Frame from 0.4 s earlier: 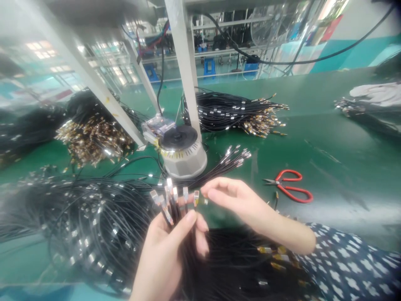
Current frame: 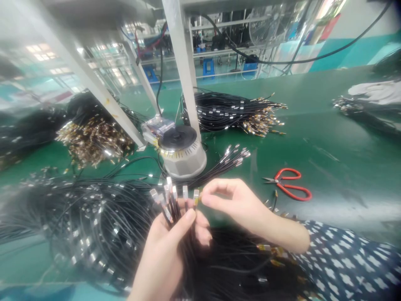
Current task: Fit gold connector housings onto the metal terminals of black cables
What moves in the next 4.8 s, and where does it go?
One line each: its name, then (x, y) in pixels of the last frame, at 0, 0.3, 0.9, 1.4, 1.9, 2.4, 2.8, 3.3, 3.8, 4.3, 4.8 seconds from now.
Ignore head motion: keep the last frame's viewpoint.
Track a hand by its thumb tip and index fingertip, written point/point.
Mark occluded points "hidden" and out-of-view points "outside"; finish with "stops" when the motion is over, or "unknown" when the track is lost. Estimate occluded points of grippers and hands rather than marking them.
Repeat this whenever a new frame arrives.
bundle of black cables with metal plugs: (175, 213) (173, 214) (176, 213) (181, 214) (182, 213) (186, 211) (189, 210) (185, 208) (178, 210) (186, 213) (188, 218)
small gold tape piece: (199, 201) (199, 199) (194, 208) (194, 207) (197, 206) (221, 225) (246, 244) (246, 244) hidden hidden hidden
small gold tape piece: hidden hidden hidden hidden hidden hidden hidden hidden hidden (232, 206) (212, 207)
left hand: (198, 208)/(194, 204) (196, 209)/(193, 204) (197, 209)/(197, 219) (204, 212)/(201, 218) (204, 209)/(201, 220) (200, 214)/(199, 225) (210, 207)/(213, 213) (207, 207)/(206, 209) (201, 206)/(198, 206) (209, 210)/(205, 212) (212, 215)/(211, 205)
right hand: (200, 198)/(205, 205) (201, 193)/(202, 204) (195, 207)/(198, 208) (194, 205)/(202, 209) (195, 205)/(203, 207) (197, 212)/(200, 209) (212, 181)/(209, 188) (203, 197)/(207, 199) (231, 273)/(231, 247) (234, 204)/(238, 198) (217, 212)/(214, 192)

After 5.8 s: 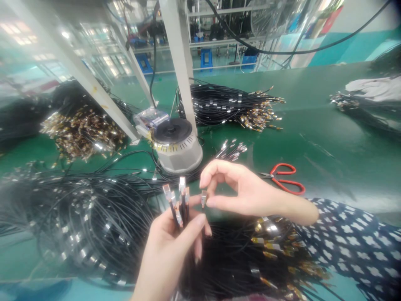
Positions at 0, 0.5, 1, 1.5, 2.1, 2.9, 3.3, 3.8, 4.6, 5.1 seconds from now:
bundle of black cables with metal plugs: (181, 216) (180, 215) (181, 217) (173, 213) (173, 212) (179, 209) (185, 213) (183, 208) (149, 214) (146, 214)
small gold tape piece: (206, 203) (203, 204) (204, 204) (199, 199) (197, 199) (198, 196) (197, 209) (235, 214) hidden hidden
left hand: (206, 212)/(205, 201) (206, 212)/(204, 198) (206, 212)/(205, 200) (200, 209)/(197, 198) (202, 211)/(191, 212) (204, 206)/(196, 210) (209, 217)/(207, 231) (207, 205)/(205, 207) (174, 204)/(176, 200) (172, 206)/(177, 205)
right hand: (209, 205)/(206, 189) (206, 207)/(207, 191) (204, 204)/(204, 190) (205, 190)/(204, 193) (201, 196)/(204, 201) (200, 192)/(204, 199) (197, 209)/(199, 203) (214, 185)/(221, 202) (182, 161)/(183, 166) (170, 144)/(174, 151)

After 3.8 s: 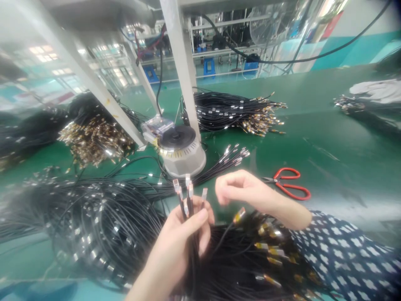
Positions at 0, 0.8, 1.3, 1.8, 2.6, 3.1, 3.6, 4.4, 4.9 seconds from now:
bundle of black cables with metal plugs: (188, 212) (156, 216) (153, 217) (154, 216) (152, 221) (162, 215) (174, 215) (172, 219) (174, 220)
small gold tape piece: hidden hidden hidden (171, 156) (164, 156) (201, 207) (203, 206) (194, 204) (192, 205)
small gold tape piece: hidden hidden hidden hidden (172, 145) hidden hidden (198, 183) (196, 185)
left hand: (211, 208)/(209, 211) (179, 207)/(181, 204) (177, 209)/(182, 208) (177, 210)/(180, 209) (175, 213)/(179, 211) (190, 209)/(190, 204) (199, 209)/(195, 214) (197, 212)/(188, 196) (198, 213)/(189, 199)
right hand: (217, 189)/(223, 206) (186, 166)/(187, 170) (176, 150)/(178, 157) (170, 153)/(180, 152) (164, 156)/(170, 147) (196, 191)/(207, 213) (201, 195)/(203, 214) (194, 204)/(201, 207) (192, 204)/(199, 207)

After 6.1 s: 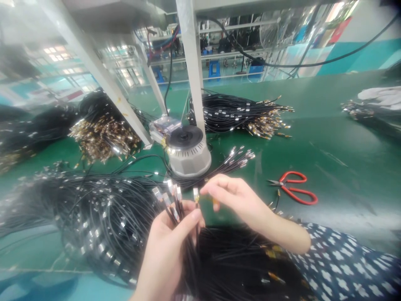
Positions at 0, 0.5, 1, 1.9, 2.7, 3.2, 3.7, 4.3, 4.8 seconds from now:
bundle of black cables with metal plugs: (176, 214) (176, 213) (181, 213) (188, 213) (196, 215) (184, 211) (179, 214) (185, 215) (185, 215)
small gold tape piece: hidden hidden (205, 182) (202, 182) (201, 186) (206, 189) (213, 192) (212, 195) (212, 198)
small gold tape piece: (216, 203) hidden hidden (221, 199) hidden hidden (223, 199) hidden hidden
left hand: (202, 209)/(196, 209) (201, 206)/(201, 210) (207, 208)/(201, 215) (210, 210)/(202, 220) (223, 220)/(212, 233) (208, 208)/(207, 217) (205, 207)/(199, 208) (209, 207)/(205, 211) (208, 207)/(198, 192)
right hand: (205, 191)/(203, 197) (198, 198)/(202, 201) (198, 201)/(204, 203) (206, 179)/(209, 204) (200, 201)/(202, 199) (205, 206)/(210, 209) (220, 189)/(215, 184) (217, 190)/(210, 190) (210, 199)/(216, 205)

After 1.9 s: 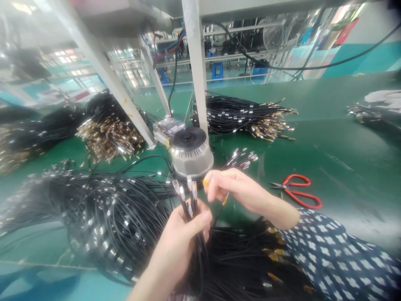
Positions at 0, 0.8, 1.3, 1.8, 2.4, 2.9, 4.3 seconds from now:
bundle of black cables with metal plugs: (190, 213) (199, 215) (187, 212) (182, 214) (188, 215) stops
small gold tape piece: (206, 183) (204, 187) (209, 190) (215, 193) (215, 196) (215, 199) (207, 202)
left hand: (213, 211)/(205, 221) (225, 221)/(214, 234) (210, 208)/(209, 218) (208, 208)/(201, 208) (212, 208)/(208, 211) (211, 208)/(201, 193) (215, 211)/(205, 196)
right hand: (209, 180)/(212, 205) (203, 201)/(205, 199) (207, 206)/(213, 210) (223, 190)/(218, 186) (220, 191)/(213, 191) (213, 200)/(219, 206) (207, 202)/(213, 204)

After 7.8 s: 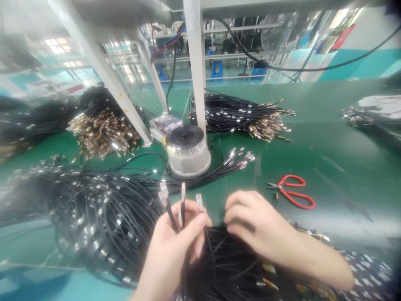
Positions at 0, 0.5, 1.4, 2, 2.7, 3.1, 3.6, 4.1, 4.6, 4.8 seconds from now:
bundle of black cables with metal plugs: (180, 222) (187, 222) (189, 227) (191, 231) (187, 228) (184, 226) (183, 223) (189, 220) (196, 226) (196, 225)
small gold tape piece: hidden (221, 219) (221, 214) (213, 214) (209, 211) (208, 212) (208, 210) (210, 209) (214, 229) (228, 237)
left hand: (209, 213)/(201, 214) (218, 215)/(214, 214) (218, 218)/(209, 200) (219, 222)/(214, 205) (216, 218)/(206, 201) (216, 217)/(204, 212) (211, 215)/(208, 223) (215, 216)/(211, 220) (224, 241)/(217, 253) (221, 233)/(223, 244)
right hand: (231, 224)/(230, 227) (225, 210)/(218, 214) (219, 213)/(225, 218) (212, 214)/(220, 217) (211, 203)/(213, 212) (210, 211)/(213, 214) (211, 208)/(214, 213) (209, 207)/(215, 212) (211, 238)/(214, 229) (232, 237)/(233, 242)

